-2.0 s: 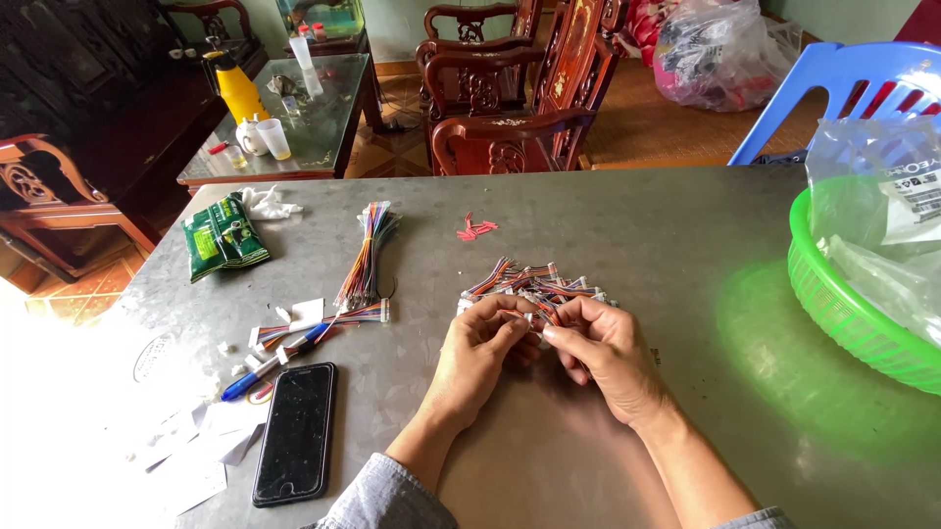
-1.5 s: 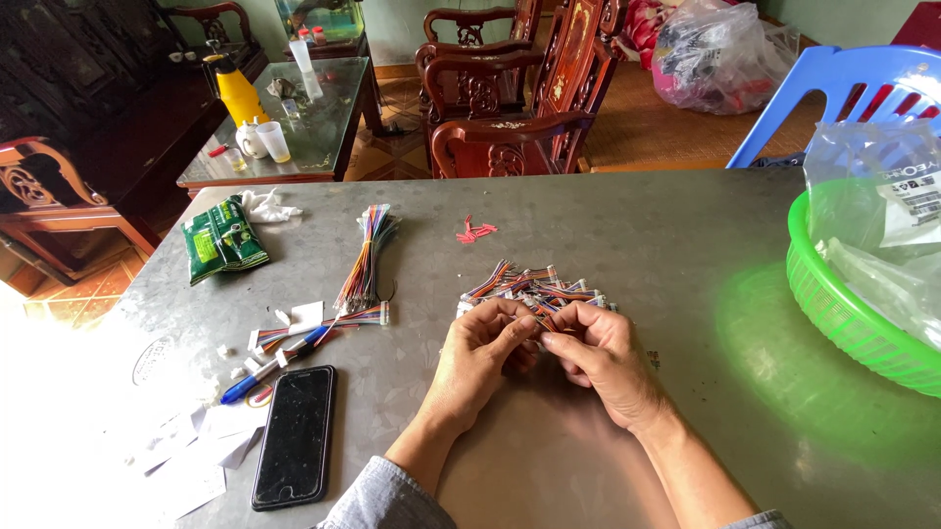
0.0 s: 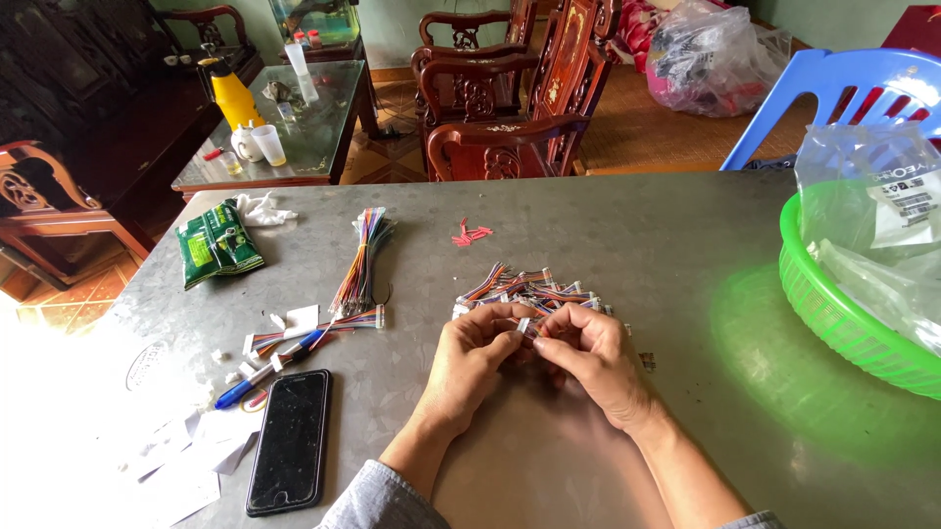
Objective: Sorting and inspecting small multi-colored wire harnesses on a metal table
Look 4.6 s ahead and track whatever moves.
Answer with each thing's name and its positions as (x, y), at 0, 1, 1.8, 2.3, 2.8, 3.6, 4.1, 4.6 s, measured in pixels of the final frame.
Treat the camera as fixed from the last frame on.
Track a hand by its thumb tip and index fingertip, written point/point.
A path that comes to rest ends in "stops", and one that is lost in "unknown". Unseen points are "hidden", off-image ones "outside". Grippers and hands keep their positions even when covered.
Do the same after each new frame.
right hand: (532, 347)/(534, 341) (543, 338)/(554, 336) (541, 344)/(547, 340) (541, 339)/(552, 336) (547, 341)/(558, 339) (539, 344)/(545, 340) (546, 339)/(561, 338) (545, 344)/(558, 343)

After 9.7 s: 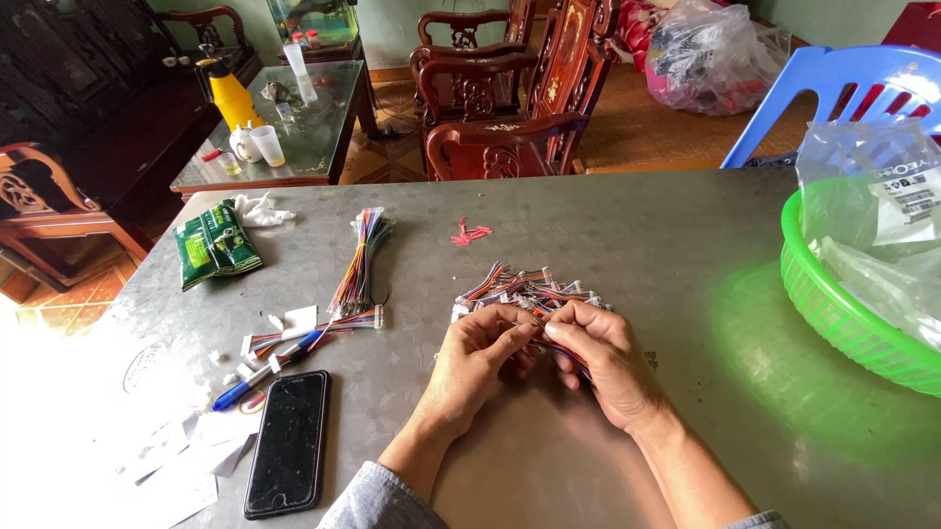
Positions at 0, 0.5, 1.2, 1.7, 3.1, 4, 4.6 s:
multi-colored wire harness with white connector: (547, 341) (544, 339) (545, 333) (542, 336) (644, 306) (675, 337) (675, 337)
multi-colored wire harness with white connector: hidden hidden hidden hidden (615, 354) (616, 364) (540, 309)
left hand: (533, 327)/(539, 324) (532, 326)/(538, 323) (532, 335)/(543, 314) (530, 338)/(540, 319) (495, 298)/(512, 306) (508, 302)/(501, 342) (532, 337)/(530, 352)
right hand: (547, 326)/(546, 339) (544, 331)/(549, 341) (546, 337)/(558, 336) (547, 333)/(555, 331) (637, 299)/(648, 297) (620, 369)/(605, 363) (540, 316)/(548, 321)

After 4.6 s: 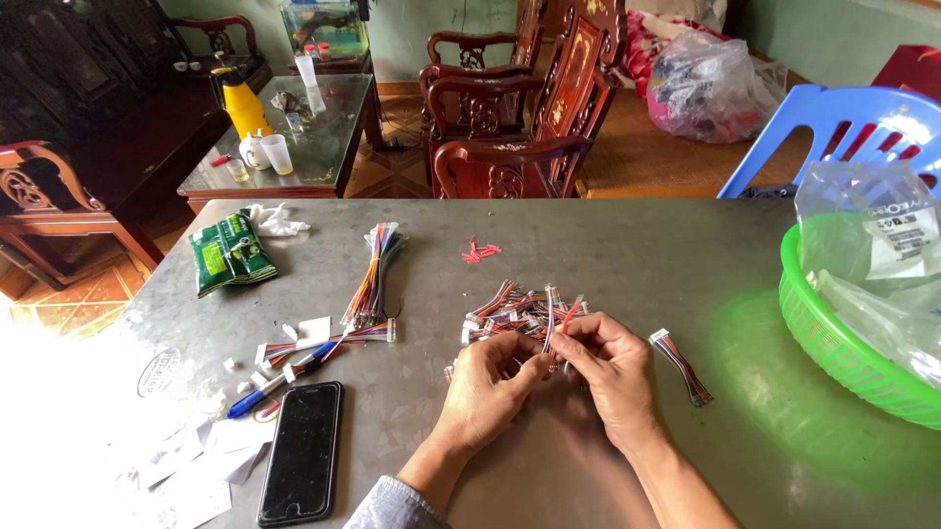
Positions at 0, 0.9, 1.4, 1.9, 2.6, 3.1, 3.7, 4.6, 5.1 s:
multi-colored wire harness with white connector: (554, 331) (581, 332) (593, 331) (578, 332) (556, 339) (566, 337) (564, 341) (560, 340) (552, 344)
left hand: (546, 357)/(544, 371) (528, 377)/(540, 361) (537, 379)/(533, 370) (549, 351)/(544, 352) (537, 338)/(539, 338) (543, 343)/(527, 348) (548, 347)/(524, 352) (530, 332)/(540, 322) (532, 336)/(544, 326)
right hand: (554, 336)/(561, 342) (572, 325)/(565, 327) (579, 332)/(587, 341) (567, 341)/(574, 345) (554, 352)/(562, 349) (557, 345)/(571, 349) (560, 345)/(564, 352) (558, 346)/(562, 354) (553, 355)/(556, 357)

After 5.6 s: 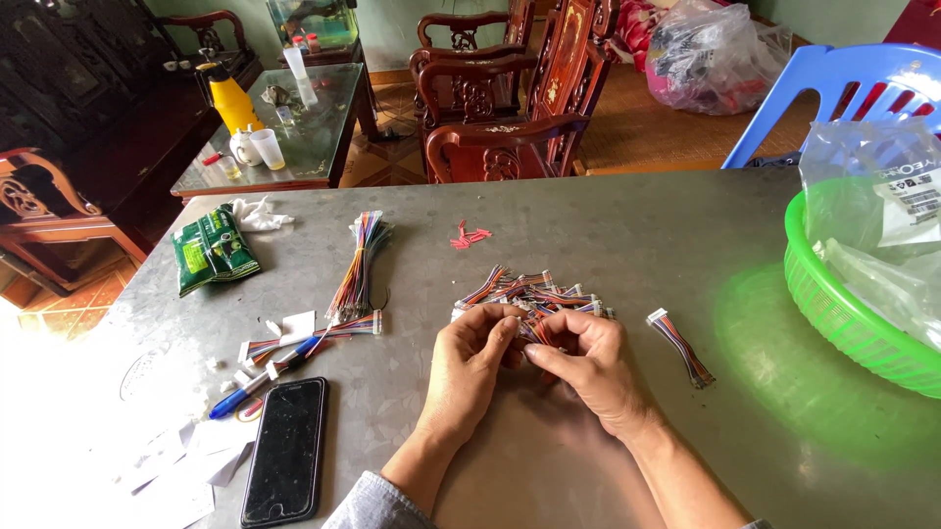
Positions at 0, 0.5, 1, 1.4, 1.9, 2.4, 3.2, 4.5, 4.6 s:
left hand: (515, 318)/(525, 319) (524, 320)/(525, 328) (526, 333)/(533, 317) (524, 336)/(536, 314) (519, 335)/(536, 315) (526, 323)/(527, 333) (529, 339)/(541, 315) stops
right hand: (530, 347)/(532, 349) (538, 334)/(541, 341) (548, 334)/(559, 337) (551, 343)/(562, 344) (539, 343)/(550, 341) (539, 339)/(554, 342) (546, 341)/(563, 343) stops

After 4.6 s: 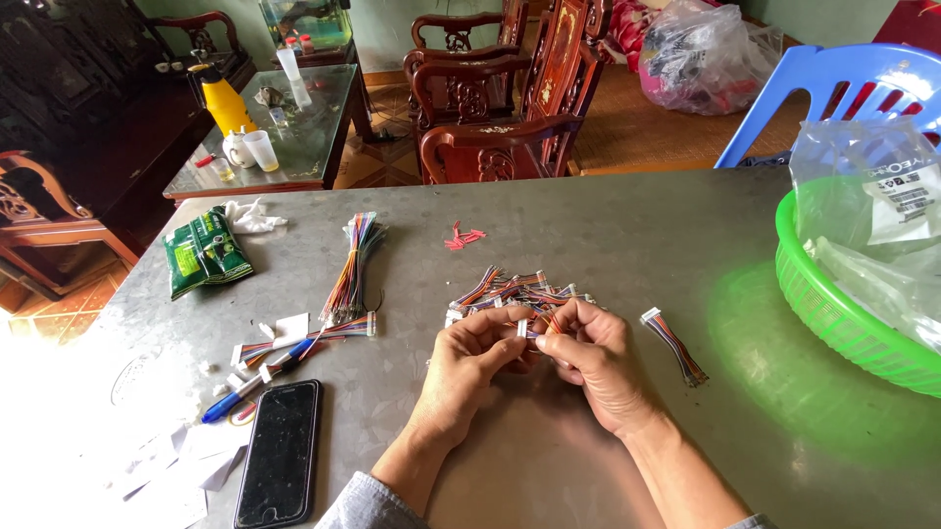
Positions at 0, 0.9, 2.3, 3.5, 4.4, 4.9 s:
left hand: (520, 340)/(530, 316) (524, 326)/(526, 337) (517, 342)/(526, 324) (518, 324)/(520, 336) (519, 340)/(533, 317) (516, 342)/(529, 326)

